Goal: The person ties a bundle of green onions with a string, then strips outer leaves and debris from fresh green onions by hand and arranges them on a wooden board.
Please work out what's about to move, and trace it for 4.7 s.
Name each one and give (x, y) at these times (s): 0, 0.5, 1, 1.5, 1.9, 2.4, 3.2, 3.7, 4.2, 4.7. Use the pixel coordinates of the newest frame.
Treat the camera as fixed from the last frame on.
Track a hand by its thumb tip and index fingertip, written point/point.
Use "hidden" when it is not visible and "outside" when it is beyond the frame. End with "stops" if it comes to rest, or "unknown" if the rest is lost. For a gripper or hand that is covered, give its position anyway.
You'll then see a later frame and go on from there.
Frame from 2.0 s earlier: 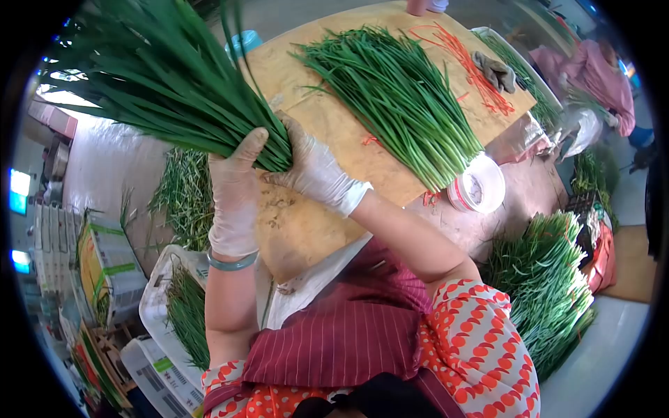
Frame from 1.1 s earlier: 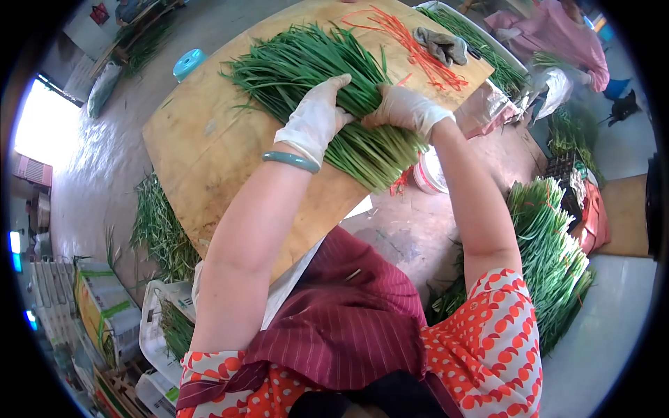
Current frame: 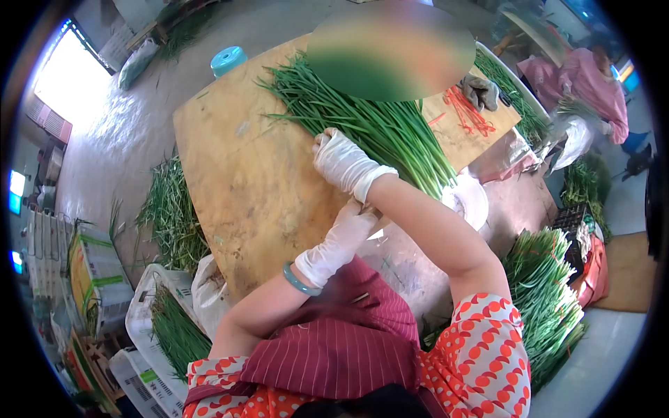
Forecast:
bundle of cleaned green onions: (366, 120) (366, 120) (366, 120) (366, 120) (366, 120) (366, 120) (366, 120) (358, 134) (303, 149) (293, 156)
red tying string: (341, 164) (350, 157) (357, 149) (341, 154) (338, 153) (340, 160) (342, 161) (398, 122) (245, 169) (241, 194)
left hand: (378, 207)/(382, 198) (358, 164)/(353, 155) (357, 156)/(356, 150) (351, 155)/(352, 152) (351, 154)/(350, 151) (346, 156)/(347, 152) (347, 156)/(348, 152) (315, 146)/(319, 143) (243, 171)/(248, 169) (237, 188)/(242, 184)
right hand: (327, 161)/(324, 153) (365, 151)/(362, 149) (369, 142)/(370, 138) (454, 94)/(450, 89) (443, 124)/(446, 121) (437, 118)/(431, 114) (435, 120)/(429, 120) (407, 135)/(408, 134) (291, 204)/(270, 186) (260, 223)/(250, 217)

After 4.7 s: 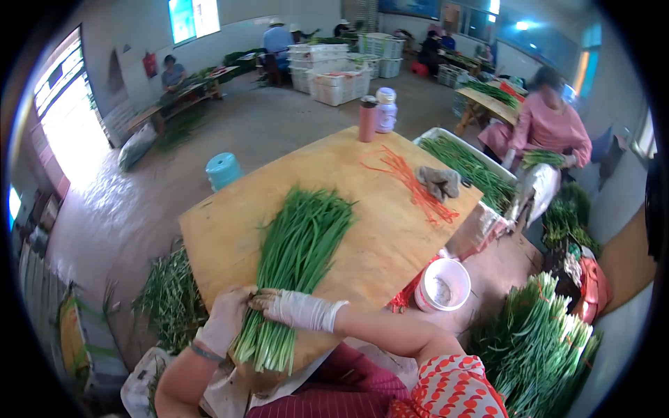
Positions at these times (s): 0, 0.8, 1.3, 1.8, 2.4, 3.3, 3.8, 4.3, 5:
bundle of cleaned green onions: (293, 266) (238, 296) (242, 285) (248, 281) (246, 282) (227, 282) (240, 288) (179, 310) (234, 319)
red tying string: (251, 296) (239, 286) (239, 284) (240, 285) (242, 281) (254, 287) (262, 294) (234, 310) (257, 307)
left hand: (250, 290)/(254, 288) (244, 285)/(245, 286) (241, 286)/(242, 286) (239, 287)/(240, 285) (246, 290)/(244, 285) (254, 293)/(251, 291) (262, 302)/(260, 286) (280, 352)/(246, 322) (256, 304)/(250, 295)
right hand: (272, 318)/(263, 313) (249, 290)/(245, 293) (252, 287)/(247, 285) (254, 287)/(247, 285) (256, 288)/(248, 284) (258, 290)/(261, 285) (275, 282)/(270, 286) (230, 301)/(238, 300) (250, 288)/(251, 294)

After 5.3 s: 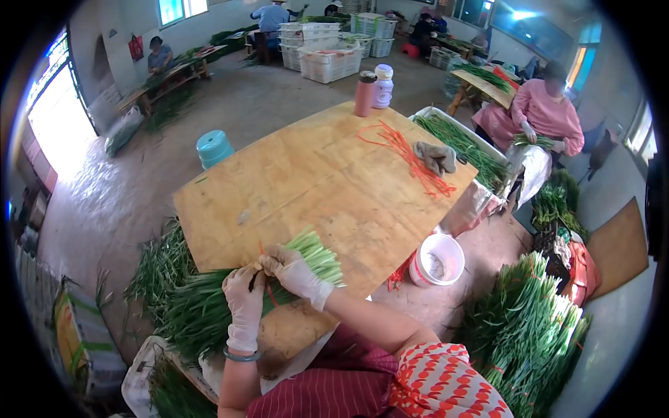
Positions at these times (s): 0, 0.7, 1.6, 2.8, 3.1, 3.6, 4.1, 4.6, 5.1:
bundle of cleaned green onions: (251, 293) (213, 303) (216, 306) (206, 316) (197, 308) (211, 172) (228, 174) (215, 293) (228, 313)
red tying string: (267, 282) (273, 289) hidden hidden hidden (253, 290) (261, 305) (258, 266) (253, 300)
left hand: (264, 278)/(257, 269) (259, 276)/(246, 251) (276, 286)/(258, 269) (272, 321)/(265, 311) (239, 308)/(246, 299) (232, 275)/(137, 251) (239, 251)/(195, 215) (114, 344)/(115, 323) (246, 325)/(204, 278)
right hand: (260, 258)/(262, 266) (280, 287)/(286, 299) (248, 278)/(241, 256) (254, 309)/(221, 270) (245, 312)/(218, 274) (270, 232)/(265, 192) (259, 242)/(255, 217) (200, 299)/(194, 291) (231, 273)/(219, 233)

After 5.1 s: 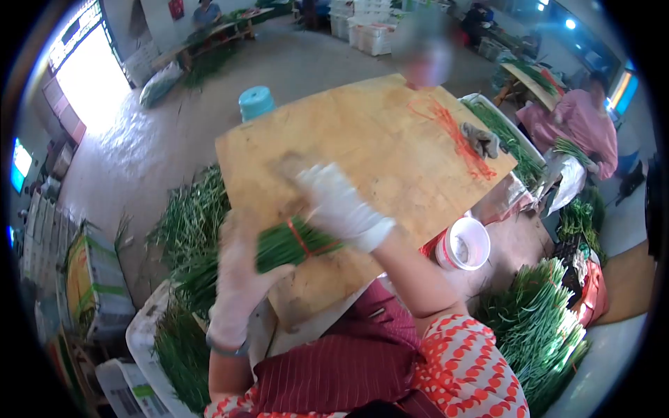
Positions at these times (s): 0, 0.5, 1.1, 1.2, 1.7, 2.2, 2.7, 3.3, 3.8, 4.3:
bundle of cleaned green onions: (270, 251) (257, 247) (284, 220) (276, 212) (301, 220) (324, 218) (355, 246) (572, 268) (610, 289) (561, 324)
red tying string: (300, 239) (297, 237) (287, 216) (287, 211) (306, 224) (312, 216) (397, 219) (512, 221) (613, 256) (571, 305)
left hand: (285, 267)/(252, 210) (299, 252)/(281, 198) (286, 232)/(269, 193) (282, 217)/(261, 178) (311, 237)/(293, 185) (312, 233)/(308, 193) (313, 227)/(307, 209) (471, 217)/(463, 184) (509, 202)/(509, 169) (302, 153)/(298, 139)
right hand: (284, 207)/(279, 164) (331, 210)/(327, 193) (298, 221)/(296, 236) (301, 225)/(300, 233) (326, 252)/(327, 256) (365, 206)/(348, 207) (358, 244)/(350, 234) (516, 228)/(521, 193) (578, 271)/(599, 275) (542, 334)/(559, 330)

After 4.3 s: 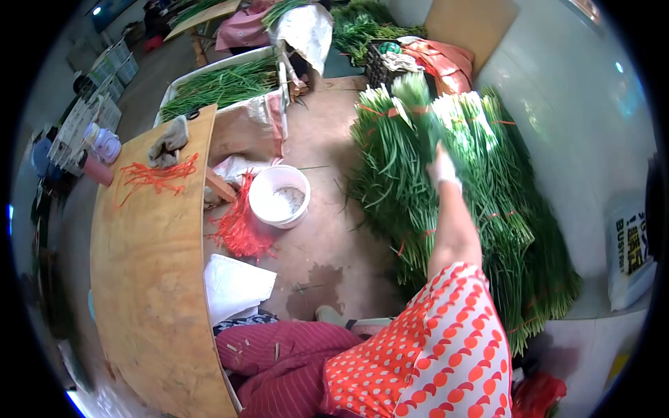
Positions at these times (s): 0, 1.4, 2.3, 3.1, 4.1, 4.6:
bundle of cleaned green onions: (431, 141) (275, 216) (275, 216) hidden hidden hidden
red tying string: hidden (132, 191) (146, 267) (151, 276) stops
left hand: (113, 368)/(106, 359) outside outside outside outside outside
right hand: (428, 165)/(440, 140) (130, 211)/(130, 213) (158, 323)/(147, 317) outside outside outside

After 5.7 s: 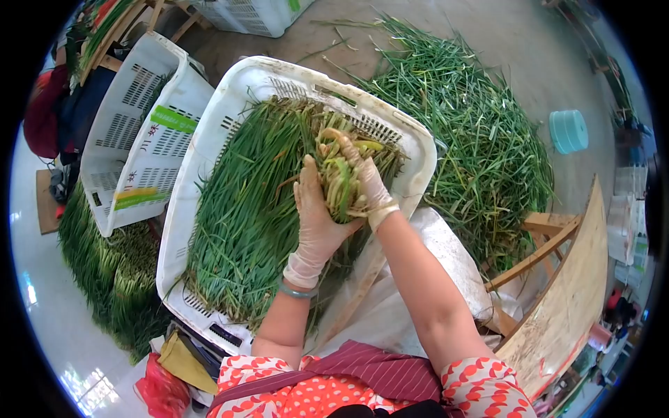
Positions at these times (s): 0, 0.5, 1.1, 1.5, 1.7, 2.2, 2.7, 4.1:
bunch of untrimmed green onions: (338, 193) (332, 206) (343, 262) (454, 256) (541, 223) (563, 269) (543, 250) (601, 362)
left hand: (362, 216)/(304, 162) (358, 235)/(312, 187) (304, 228)/(321, 206) (302, 187)/(325, 181) (318, 247)/(330, 223) (500, 344)/(502, 327) (536, 262)/(541, 265) unknown
right hand: (341, 141)/(325, 136) (312, 243)/(324, 161) (367, 282)/(361, 239) (590, 262)/(569, 224) (638, 283)/(638, 243) (583, 332)/(586, 315) (559, 373)/(565, 357) unknown

